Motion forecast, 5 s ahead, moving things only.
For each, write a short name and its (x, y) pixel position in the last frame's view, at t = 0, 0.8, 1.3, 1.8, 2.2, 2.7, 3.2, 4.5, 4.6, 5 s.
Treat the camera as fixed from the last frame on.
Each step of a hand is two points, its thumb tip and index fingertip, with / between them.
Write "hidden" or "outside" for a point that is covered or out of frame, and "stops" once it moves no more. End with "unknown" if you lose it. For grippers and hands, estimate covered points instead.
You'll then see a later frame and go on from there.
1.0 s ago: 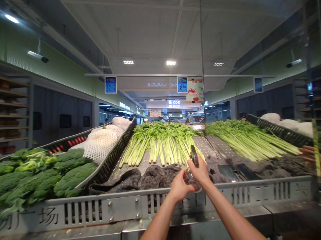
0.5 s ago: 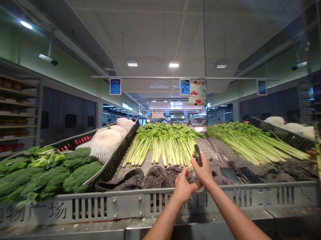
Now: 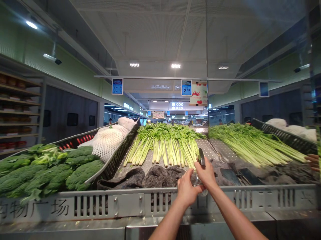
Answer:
clear spray bottle with black nozzle: (200, 173) (197, 174) (185, 170) (186, 171) (185, 171) (172, 166) (157, 166) (154, 163) (157, 164) (161, 171)
left hand: (203, 187)/(194, 169) (201, 187)/(193, 169) (189, 185)/(182, 168) (189, 186)/(181, 169) (187, 186)/(181, 168) (173, 179)/(168, 163) (158, 179)/(154, 166) (154, 175)/(150, 160) (155, 177)/(152, 161) (162, 184)/(157, 169)
right hand: (197, 161)/(197, 159) (195, 163)/(195, 158) (182, 161)/(182, 157) (182, 161)/(182, 160) (182, 162)/(182, 158) (169, 156)/(169, 152) (154, 156)/(154, 156) (151, 153)/(150, 149) (154, 155)/(154, 150) (159, 164)/(159, 157)

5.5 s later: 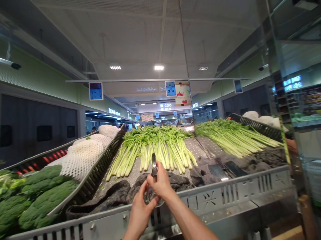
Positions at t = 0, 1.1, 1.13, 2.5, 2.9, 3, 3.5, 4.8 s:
clear spray bottle with black nozzle: (154, 181) (193, 174) (193, 174) (172, 169) (159, 179) (156, 180) (150, 180) (117, 185)
left hand: (155, 196)/(149, 180) (195, 191)/(188, 172) (195, 191)/(188, 172) (175, 184)/(168, 166) (161, 186)/(160, 171) (159, 182)/(159, 168) (155, 177)/(153, 172) (125, 173)/(124, 169)
right hand: (151, 175)/(152, 164) (189, 167)/(189, 161) (189, 167)/(189, 161) (167, 160)/(168, 154) (154, 168)/(157, 161) (150, 173)/(155, 162) (149, 200)/(154, 178) (147, 205)/(150, 189)

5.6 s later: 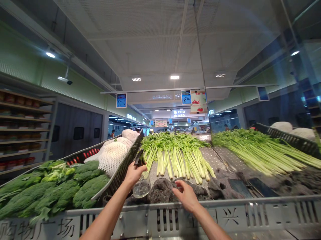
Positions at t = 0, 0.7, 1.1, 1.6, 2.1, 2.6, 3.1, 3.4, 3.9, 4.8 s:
clear spray bottle with black nozzle: (140, 177) (151, 172) (155, 175) (155, 170) (159, 169) (161, 170) (172, 169) (178, 170) (184, 170) (200, 169)
left hand: (147, 167)/(147, 164) (156, 164)/(155, 160) (160, 165)/(159, 161) (159, 160)/(157, 157) (162, 159)/(159, 158) (164, 161)/(161, 161) (175, 161)/(172, 160) (182, 163)/(178, 160) (187, 165)/(184, 160) (202, 166)/(199, 158)
right hand: (176, 189)/(175, 185) (172, 190)/(174, 177) (157, 193)/(163, 174) (155, 187)/(164, 169) (159, 188)/(166, 169) (161, 190)/(168, 172) (172, 187)/(178, 171) (179, 187)/(184, 172) (185, 187)/(191, 173) (201, 186)/(206, 172)

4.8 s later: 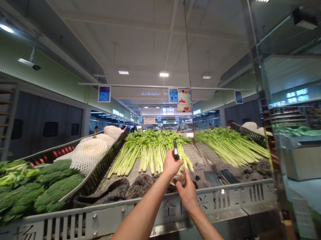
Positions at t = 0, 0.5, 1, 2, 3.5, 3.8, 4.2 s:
clear spray bottle with black nozzle: (178, 165) (182, 164) (184, 165) (193, 178) (180, 177) stops
left hand: (180, 161)/(177, 154) (185, 160)/(182, 153) (186, 162)/(183, 153) (196, 175)/(192, 163) (185, 174)/(182, 171) (184, 173)/(181, 168) (181, 176)/(177, 168)
right hand: (177, 180)/(183, 167) (181, 179)/(188, 166) (183, 181)/(189, 168) (191, 194)/(199, 181) (178, 198)/(188, 182) (178, 197)/(187, 182) (179, 196)/(185, 182)

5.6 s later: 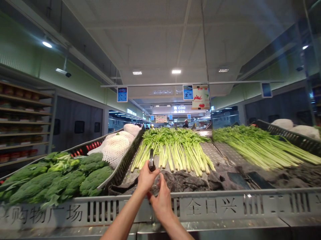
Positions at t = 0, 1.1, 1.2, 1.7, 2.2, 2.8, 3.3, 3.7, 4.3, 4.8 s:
clear spray bottle with black nozzle: (153, 173) (159, 167) (161, 165) (173, 167) (179, 163) (193, 163) (212, 174) (213, 169) (203, 163) (189, 164)
left hand: (159, 168)/(154, 165) (163, 161)/(161, 158) (166, 160)/(164, 156) (177, 162)/(175, 158) (182, 160)/(179, 155) (195, 160)/(191, 153) (214, 171)/(210, 161) (215, 167)/(212, 157) (206, 160)/(203, 155) (192, 160)/(189, 157)
right hand: (151, 191)/(160, 174) (158, 183)/(166, 166) (160, 182)/(170, 165) (173, 181)/(181, 166) (177, 178)/(186, 164) (190, 177)/(199, 164) (206, 188)/(218, 176) (208, 185)/(219, 172) (201, 177)/(210, 164) (187, 179)/(196, 165)

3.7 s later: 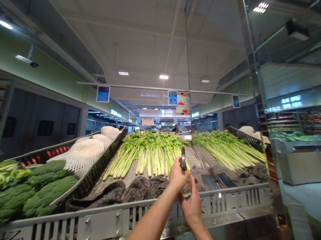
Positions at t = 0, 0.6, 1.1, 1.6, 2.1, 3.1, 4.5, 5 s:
clear spray bottle with black nozzle: (185, 173) (177, 168) (163, 169) (157, 169) (142, 172) (115, 178) (152, 166) (164, 163)
left hand: (186, 171)/(184, 161) (179, 165)/(177, 159) (166, 165)/(164, 162) (160, 165)/(158, 161) (147, 168)/(144, 165) (121, 174)/(119, 170) (156, 163)/(153, 161) (168, 165)/(161, 157)
right hand: (179, 189)/(191, 175) (172, 182)/(183, 169) (159, 185)/(170, 170) (153, 184)/(165, 169) (135, 191)/(149, 172) (104, 203)/(125, 178) (147, 184)/(160, 167) (159, 181)/(170, 166)

